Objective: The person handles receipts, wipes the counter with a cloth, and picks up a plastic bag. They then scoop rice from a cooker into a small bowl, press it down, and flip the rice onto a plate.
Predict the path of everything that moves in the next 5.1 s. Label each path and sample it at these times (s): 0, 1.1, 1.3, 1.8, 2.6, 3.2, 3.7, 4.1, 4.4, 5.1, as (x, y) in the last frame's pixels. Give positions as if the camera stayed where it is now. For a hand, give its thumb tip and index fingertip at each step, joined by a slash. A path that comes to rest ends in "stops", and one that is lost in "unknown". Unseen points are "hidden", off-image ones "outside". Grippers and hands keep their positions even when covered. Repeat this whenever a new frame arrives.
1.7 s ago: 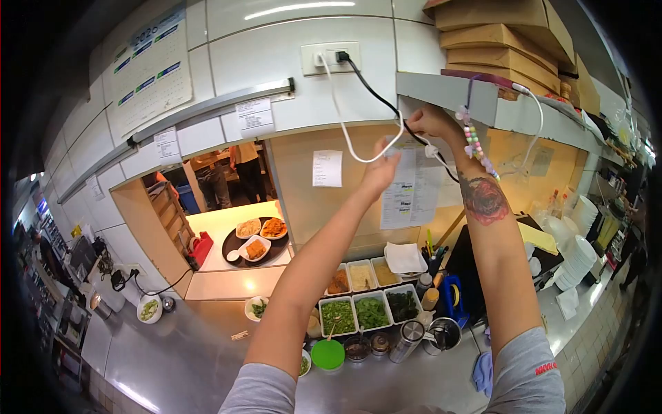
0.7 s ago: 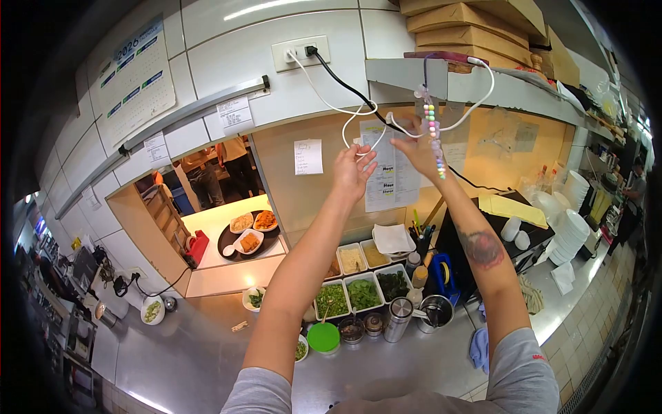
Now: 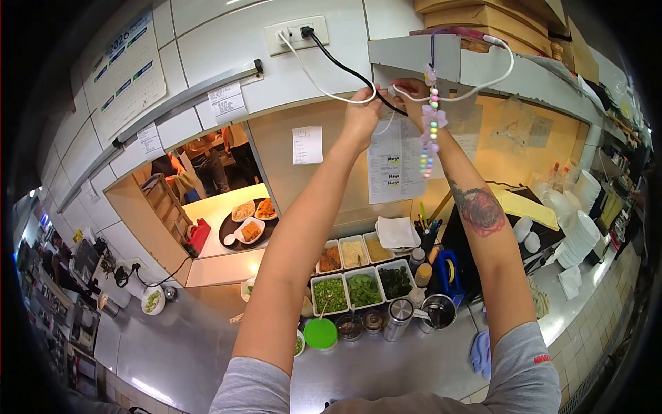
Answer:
left hand: (382, 100)/(380, 87) (380, 84)/(389, 87) (379, 90)/(385, 92) (382, 92)/(376, 87) (367, 104)/(365, 101) (375, 128)/(371, 123) (399, 137)/(395, 134) (381, 108)/(373, 105) (383, 99)/(376, 95) (393, 108)/(390, 99)
right hand: (394, 87)/(391, 87) (390, 86)/(392, 82) (389, 93)/(388, 89) (386, 102)/(385, 96) (387, 100)/(397, 100) (386, 108)/(390, 106) (400, 115)/(394, 104) (390, 120)/(390, 99) (404, 107)/(398, 96) (405, 106)/(404, 101)

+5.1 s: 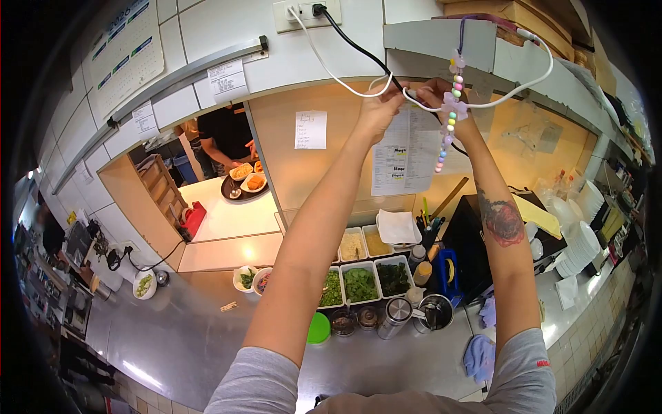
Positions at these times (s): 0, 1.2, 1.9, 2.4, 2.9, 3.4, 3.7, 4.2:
white charging cable: (391, 89) (386, 99) (397, 97) (393, 98) (396, 96) (384, 110) stops
left hand: (407, 96)/(404, 87) (389, 113)/(399, 101) (402, 110)/(403, 104) (392, 114)/(397, 105) (399, 113)/(397, 103) (360, 279)/(368, 263) (337, 397)/(341, 389) outside
right hand: (420, 95)/(419, 90) (416, 103)/(414, 95) (407, 116)/(408, 109) (402, 119)/(402, 106) (406, 109)/(409, 95) (455, 243)/(474, 217) (403, 335)/(413, 316) (293, 399)/(284, 388)

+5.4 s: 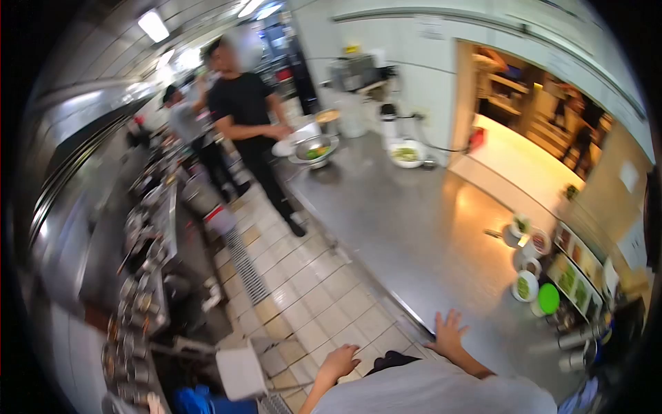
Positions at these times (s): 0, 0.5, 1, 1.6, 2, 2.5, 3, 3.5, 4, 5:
left hand: (358, 360)/(356, 348) (348, 381)/(339, 377) outside unknown
right hand: (424, 348)/(438, 315) (393, 313)/(391, 285) outside outside outside unknown

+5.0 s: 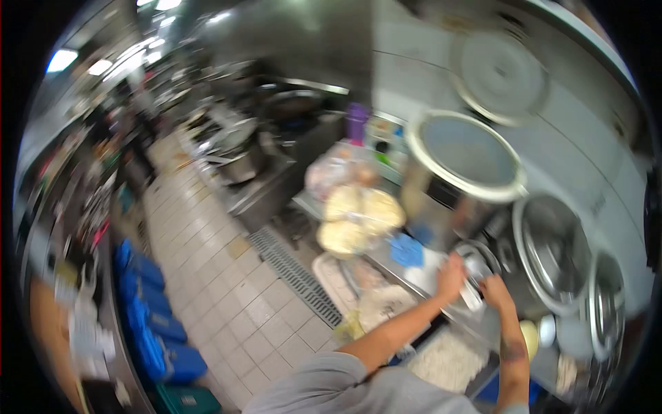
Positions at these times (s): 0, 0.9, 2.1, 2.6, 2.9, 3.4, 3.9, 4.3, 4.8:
small metal bowl: (469, 266) (479, 256) (493, 274) (368, 341) (362, 385) outside outside outside outside
steel rice cooker lid with dark handle: (553, 248) (553, 248) (553, 248) (553, 248) (553, 248) (550, 246) (596, 204) (605, 204) (592, 210)
left hand: (465, 270)/(459, 260) (473, 256)/(465, 248) (483, 262)/(504, 259) (362, 352)/(352, 339) (352, 396)/(348, 383) outside outside outside outside
right hand: (480, 286)/(482, 289) (490, 297)/(491, 293) (478, 354)/(492, 332) outside (556, 373)/(562, 366) (571, 226)/(566, 228) (615, 235)/(612, 236) (605, 224)/(604, 222) (589, 217)/(585, 212)

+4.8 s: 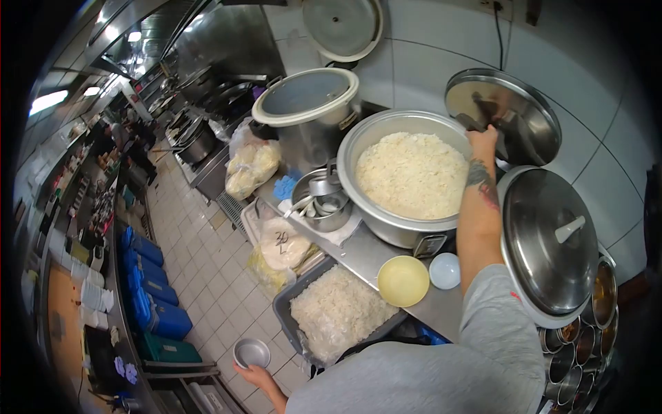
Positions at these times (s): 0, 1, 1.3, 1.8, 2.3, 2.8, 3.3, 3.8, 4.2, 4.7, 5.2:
small metal bowl: (251, 354) (222, 363) (216, 346) (274, 277) (378, 174) (384, 178) (381, 178) (378, 178) (378, 176) (378, 161) (388, 160)
white rice paddle: (302, 205) (301, 210) (304, 172) (453, 189) (463, 181) (463, 183) (436, 162) (438, 192) (429, 200) (419, 155) (434, 155)
left hand: (251, 368)/(234, 359) (214, 370)/(222, 361) (208, 353)/(216, 341) (245, 289)/(268, 267) (401, 186)/(357, 163) (412, 190)/(363, 169) unknown
right hand: (487, 120)/(482, 117) (304, 209)/(307, 206) (316, 161)/(321, 152) (457, 182)/(459, 181) (483, 184)/(485, 181) (467, 195)/(473, 192) (449, 160)/(453, 158) (454, 202)/(458, 195) (444, 208)/(446, 203) (437, 164)/(437, 161) (445, 163)/(447, 160)

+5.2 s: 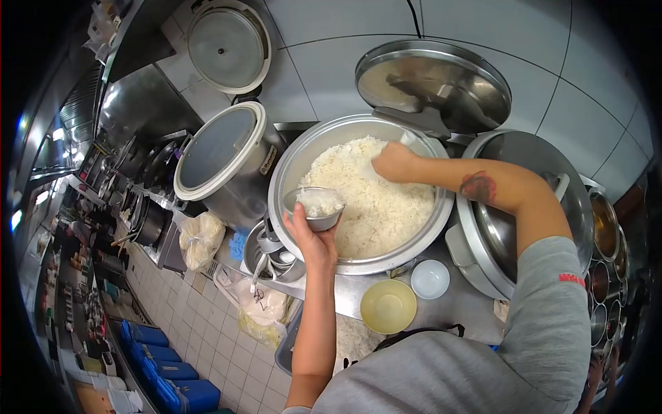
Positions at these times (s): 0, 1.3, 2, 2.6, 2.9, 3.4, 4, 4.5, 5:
small metal bowl: (316, 208) (319, 201) (287, 219) (311, 202) (310, 195) (305, 200) (301, 202) (298, 204) (268, 206)
white rice paddle: (370, 169) (325, 188) (362, 230) (345, 166) (315, 181) (303, 193) (295, 194) (286, 188) (277, 191)
left hand: (293, 206)/(299, 198) (300, 198)/(296, 195) (268, 234)/(267, 222) (291, 204)/(286, 197) (279, 200)/(296, 181) (262, 208)/(297, 181) (262, 217)/(283, 185) (258, 218)/(283, 187) (241, 221)/(244, 205)
right hand: (386, 171)/(388, 167) (363, 210)/(353, 188) (378, 234)/(380, 222) (364, 171)/(355, 158) (359, 203)/(333, 181) (356, 199)/(318, 193) (343, 192)/(313, 182) (334, 186)/(310, 177) (308, 202)/(286, 187)

